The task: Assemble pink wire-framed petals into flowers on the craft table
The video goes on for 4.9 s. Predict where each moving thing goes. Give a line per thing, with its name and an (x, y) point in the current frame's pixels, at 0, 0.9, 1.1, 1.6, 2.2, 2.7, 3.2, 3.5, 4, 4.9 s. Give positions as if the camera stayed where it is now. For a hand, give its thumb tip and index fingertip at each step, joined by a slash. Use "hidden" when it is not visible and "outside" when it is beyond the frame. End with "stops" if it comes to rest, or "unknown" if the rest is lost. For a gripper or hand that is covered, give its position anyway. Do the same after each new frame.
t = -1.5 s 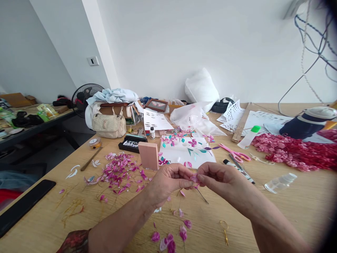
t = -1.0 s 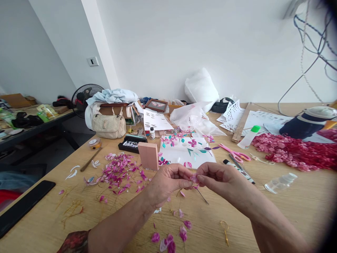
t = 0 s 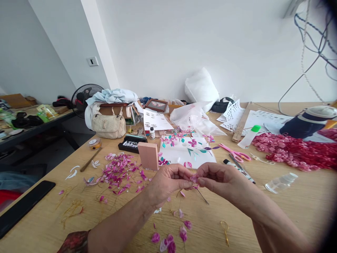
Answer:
pink wire-framed petal flower: (194, 179) (194, 178) (194, 178) (194, 176) (192, 175) (192, 174) (192, 174) (190, 172) (189, 182) (187, 192)
left hand: (196, 186)/(194, 179) (196, 185)/(195, 178) (197, 186)/(195, 179) (198, 182)/(195, 177) (196, 182)/(194, 176) (195, 182)/(194, 175) (195, 182)/(193, 175) (193, 178)/(191, 172) (193, 190)/(190, 184) (190, 200)/(189, 193)
right hand: (196, 179)/(197, 183) (195, 179)/(195, 180) (196, 176)/(195, 177) (200, 173)/(202, 182) (194, 174)/(195, 179) (194, 175)/(195, 179) (194, 175)/(196, 178) (191, 171)/(194, 176) (191, 183)/(193, 187) (187, 190)/(191, 196)

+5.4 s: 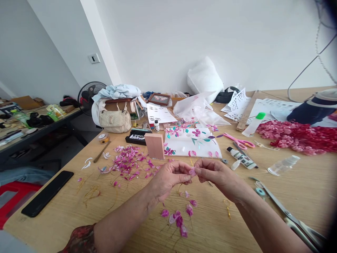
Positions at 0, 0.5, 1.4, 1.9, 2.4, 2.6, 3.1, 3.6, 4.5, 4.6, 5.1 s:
pink wire-framed petal flower: (192, 172) (191, 172) (190, 176) (187, 166) (189, 165) (189, 165) (186, 166) (189, 160) (190, 171) (189, 175) (191, 185)
left hand: (195, 179)/(194, 173) (192, 170)/(192, 172) (190, 174)/(189, 175) (186, 164)/(186, 166) (187, 164)/(188, 166) (186, 164)/(187, 165) (187, 162)/(189, 168) (188, 154)/(192, 162) (187, 166)/(191, 170) (187, 170)/(190, 173) (189, 180)/(193, 184)
right hand: (193, 170)/(196, 175) (192, 171)/(196, 176) (191, 173)/(193, 179) (188, 172)/(188, 172) (189, 171)/(189, 176) (189, 172)/(190, 176) (188, 169)/(192, 176) (193, 163)/(192, 168) (193, 173)/(195, 179) (193, 176)/(194, 182) (195, 188)/(196, 193)

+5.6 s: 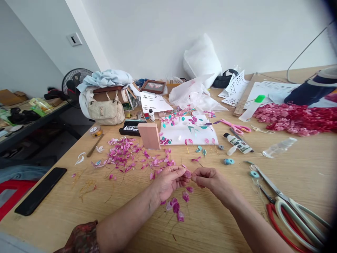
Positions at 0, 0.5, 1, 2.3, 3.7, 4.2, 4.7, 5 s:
pink wire-framed petal flower: (188, 175) (187, 159) (186, 172) (186, 177) stops
left hand: (187, 169)/(189, 174) (185, 156)/(189, 159) (184, 171)/(186, 171) (185, 175)/(187, 175) stops
right hand: (192, 178)/(192, 182) (191, 163)/(192, 167) (190, 176)/(191, 180) (191, 180)/(192, 185) (192, 179)/(192, 183) stops

